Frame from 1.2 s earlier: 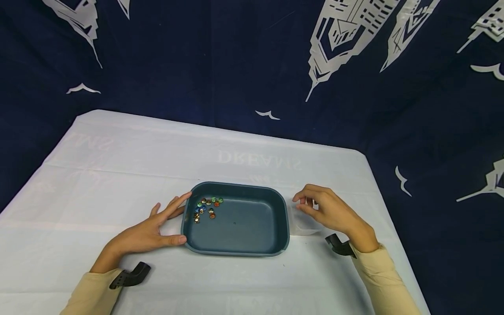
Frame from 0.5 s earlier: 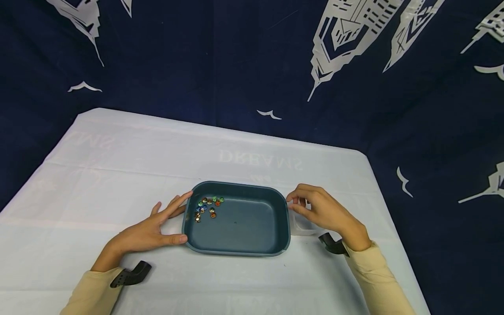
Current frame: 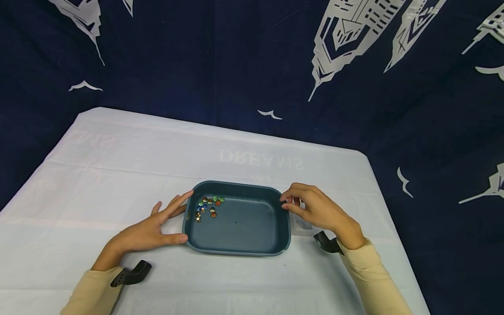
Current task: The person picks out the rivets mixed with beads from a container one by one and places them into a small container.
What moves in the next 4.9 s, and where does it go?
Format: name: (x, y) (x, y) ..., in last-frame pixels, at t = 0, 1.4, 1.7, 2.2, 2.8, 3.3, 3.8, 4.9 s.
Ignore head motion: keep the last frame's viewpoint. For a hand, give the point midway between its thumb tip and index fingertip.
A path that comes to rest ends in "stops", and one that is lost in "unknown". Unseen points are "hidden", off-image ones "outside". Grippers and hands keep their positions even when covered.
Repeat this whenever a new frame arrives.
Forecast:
right hand: (287, 205) (247, 206) (242, 207) (229, 208) (215, 212) (208, 211) stops

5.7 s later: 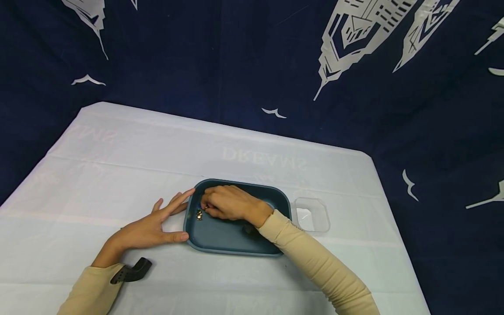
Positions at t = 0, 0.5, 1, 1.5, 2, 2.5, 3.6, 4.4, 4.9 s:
small metal rivet: (206, 207) (210, 205) (217, 200) (233, 194) (256, 191) (277, 190) (305, 203) hidden hidden
right hand: (210, 211) (214, 207) (222, 202) (239, 199) (260, 195) (279, 194) (308, 205) (314, 205) (310, 206)

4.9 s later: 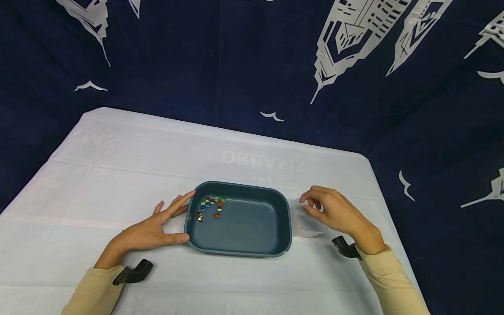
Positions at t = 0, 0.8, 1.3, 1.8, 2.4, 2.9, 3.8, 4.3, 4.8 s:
right hand: (308, 206) (298, 207) (292, 207) (281, 208) (265, 207) (252, 207) (224, 216) (214, 219) (208, 219)

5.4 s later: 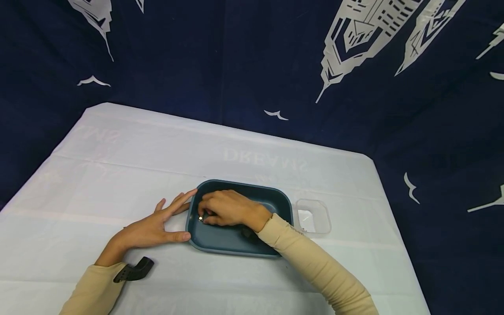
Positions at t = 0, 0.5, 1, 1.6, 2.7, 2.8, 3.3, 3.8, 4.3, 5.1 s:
small gold rivet: hidden (204, 216) (206, 215) (211, 215) (233, 206) (236, 207) (252, 203) (264, 203) (278, 204) (301, 206)
right hand: (208, 220) (208, 220) (210, 219) (215, 216) (239, 208) (242, 208) (258, 204) (269, 205) (283, 206) (306, 207)

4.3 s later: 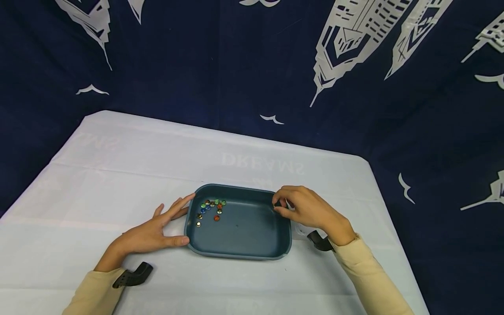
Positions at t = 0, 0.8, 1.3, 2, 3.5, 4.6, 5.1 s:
small gold rivet: (274, 207) (297, 207) (304, 210) hidden (299, 227) stops
right hand: (280, 208) (302, 209) (310, 212) (312, 213) (287, 205) (258, 206) (244, 207)

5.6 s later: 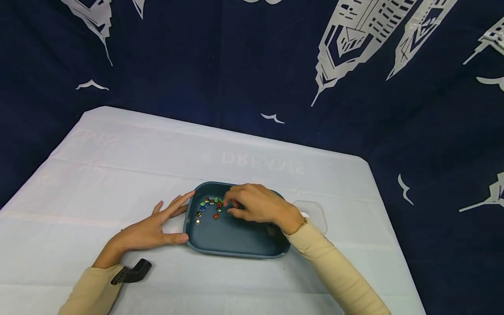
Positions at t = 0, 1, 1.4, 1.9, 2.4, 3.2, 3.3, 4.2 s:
small gold rivet: (198, 221) (198, 221) (198, 221) (198, 221) (198, 222) (200, 222) (200, 222) (211, 214)
right hand: (232, 209) (207, 220) (203, 222) (203, 223) (202, 224) (204, 224) (205, 224) (215, 215)

